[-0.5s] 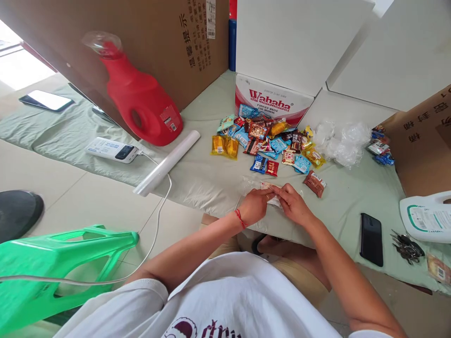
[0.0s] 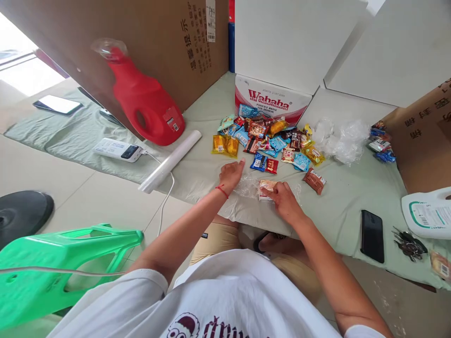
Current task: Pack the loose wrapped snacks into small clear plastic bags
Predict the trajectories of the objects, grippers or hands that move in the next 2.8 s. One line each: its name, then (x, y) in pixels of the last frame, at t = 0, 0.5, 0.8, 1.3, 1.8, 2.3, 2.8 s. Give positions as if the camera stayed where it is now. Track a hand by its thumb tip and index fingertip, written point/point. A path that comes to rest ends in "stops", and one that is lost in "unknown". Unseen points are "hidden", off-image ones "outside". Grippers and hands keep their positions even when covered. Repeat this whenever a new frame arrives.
clear plastic film sheet: (265, 189) (264, 191) (273, 192) (280, 196) (278, 193) (268, 188) (274, 188)
left hand: (243, 162)/(242, 169) (247, 186)/(247, 184) (265, 183)/(268, 186) (268, 193)/(272, 182) (269, 193)/(272, 186) (263, 183)/(260, 174) (275, 197)/(277, 190)
right hand: (274, 196)/(259, 188) (275, 195)/(260, 190) (275, 199)/(262, 196) (284, 193)/(288, 196) (284, 188)/(281, 188) (276, 186)/(274, 186) (288, 192)/(278, 192)

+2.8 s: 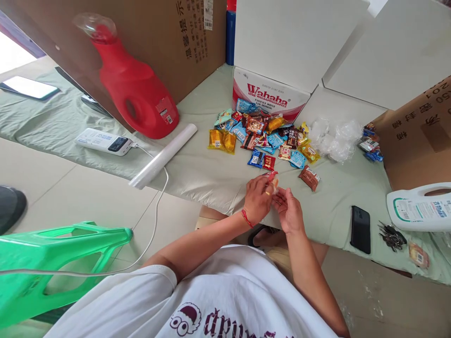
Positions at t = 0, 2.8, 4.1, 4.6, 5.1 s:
small crumpled plastic wad: hidden hidden (351, 170) (357, 173) (363, 176)
crumpled plastic wad: hidden hidden hidden (367, 131) (367, 152)
left hand: (273, 193)/(275, 186) (231, 181)/(234, 180) (246, 189)/(245, 195) (248, 189)/(248, 194) (248, 182)/(248, 186)

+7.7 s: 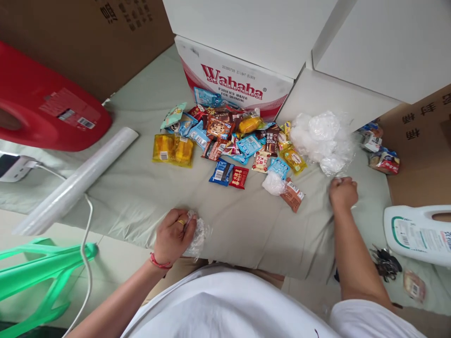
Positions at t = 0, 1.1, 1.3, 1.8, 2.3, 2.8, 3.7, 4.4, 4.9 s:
clear plastic film sheet: (197, 236) (203, 235) (205, 234) (226, 265) (212, 261) (219, 249) (210, 255) (233, 232) (227, 234)
left hand: (194, 218)/(193, 224) (190, 202)/(199, 211) (197, 212)/(197, 214) (215, 232)/(212, 222) (223, 229)/(222, 225) (208, 216)/(205, 213) (190, 225)/(187, 221) (202, 226)/(209, 207) (205, 219)/(214, 203)
right hand: (336, 179)/(342, 179) (234, 228)/(238, 227) (237, 232)/(242, 230) (249, 230)/(256, 228) (255, 233)/(254, 224) (250, 227)/(253, 223) (277, 234)/(279, 226) (272, 215)/(273, 213) (258, 254)/(258, 250)

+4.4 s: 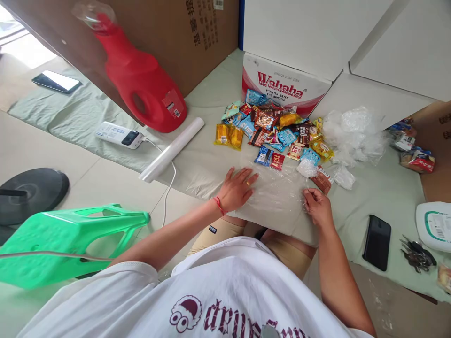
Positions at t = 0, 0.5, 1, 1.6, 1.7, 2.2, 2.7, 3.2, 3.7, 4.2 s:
clear plastic film sheet: (276, 195) (274, 195) (273, 194) (265, 195) stops
red-brown nut snack packet: (266, 118) (266, 118) (266, 118) (266, 118) (266, 129) (268, 191) stops
dark brown and red snack packet: (259, 138) (259, 138) (259, 138) (259, 138) (259, 138) (259, 138) (256, 139) (280, 180) (267, 192) (268, 193)
left hand: (252, 190)/(256, 178) (252, 186)/(257, 176) (249, 185)/(255, 173) (247, 187)/(252, 174) (246, 187)/(252, 174) (246, 186)/(252, 174) (246, 186)/(251, 174) (246, 186)/(252, 175) (240, 185)/(243, 172) (240, 215)/(244, 216)
right hand: (306, 189)/(304, 191) (295, 215)/(295, 214) (297, 213)/(301, 220) (264, 131)/(267, 119) (262, 126)/(266, 114) (265, 201)/(266, 186) (258, 136)/(253, 134) (269, 187)/(280, 176) (273, 204)/(277, 189) (294, 221)/(290, 219)

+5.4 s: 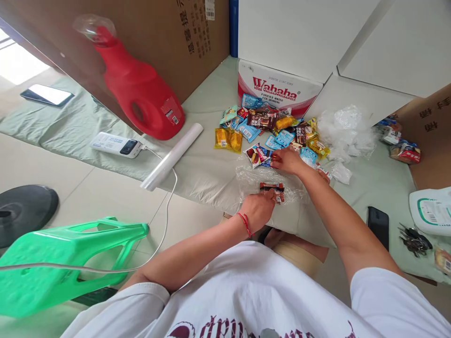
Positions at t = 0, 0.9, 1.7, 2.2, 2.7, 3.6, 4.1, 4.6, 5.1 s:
clear plastic film sheet: (271, 188) (264, 193) (263, 194) (258, 189) (263, 189) (277, 196) (277, 196) (264, 186) (282, 196)
dark brown and red snack packet: (272, 191) (267, 192) (267, 192) (266, 189) (266, 189) (274, 189) (274, 191) (264, 186) (282, 196)
left hand: (269, 203)/(274, 199) (257, 199)/(274, 194) (257, 180)/(254, 158) (228, 193)/(232, 198) unknown

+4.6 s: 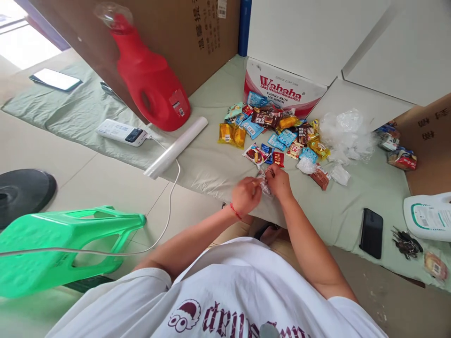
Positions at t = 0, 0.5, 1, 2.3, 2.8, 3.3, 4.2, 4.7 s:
clear plastic film sheet: (264, 181) (281, 191) (276, 197) hidden hidden hidden hidden hidden
dark brown and red snack packet: (264, 181) (281, 191) (276, 197) hidden hidden hidden hidden hidden
white balled-up plastic film: (306, 166) (306, 166) (306, 166) (306, 166) (306, 166) (306, 166) (239, 161) (204, 71)
left hand: (258, 184)/(262, 182) (274, 193)/(277, 185) (277, 230)/(279, 234) (241, 178)/(239, 173) (240, 182)/(244, 175) (238, 181)/(240, 177) (246, 157)/(247, 156) (221, 86)/(215, 84)
right hand: (266, 170)/(266, 173) (287, 183)/(278, 187) (287, 191)/(284, 193) unknown

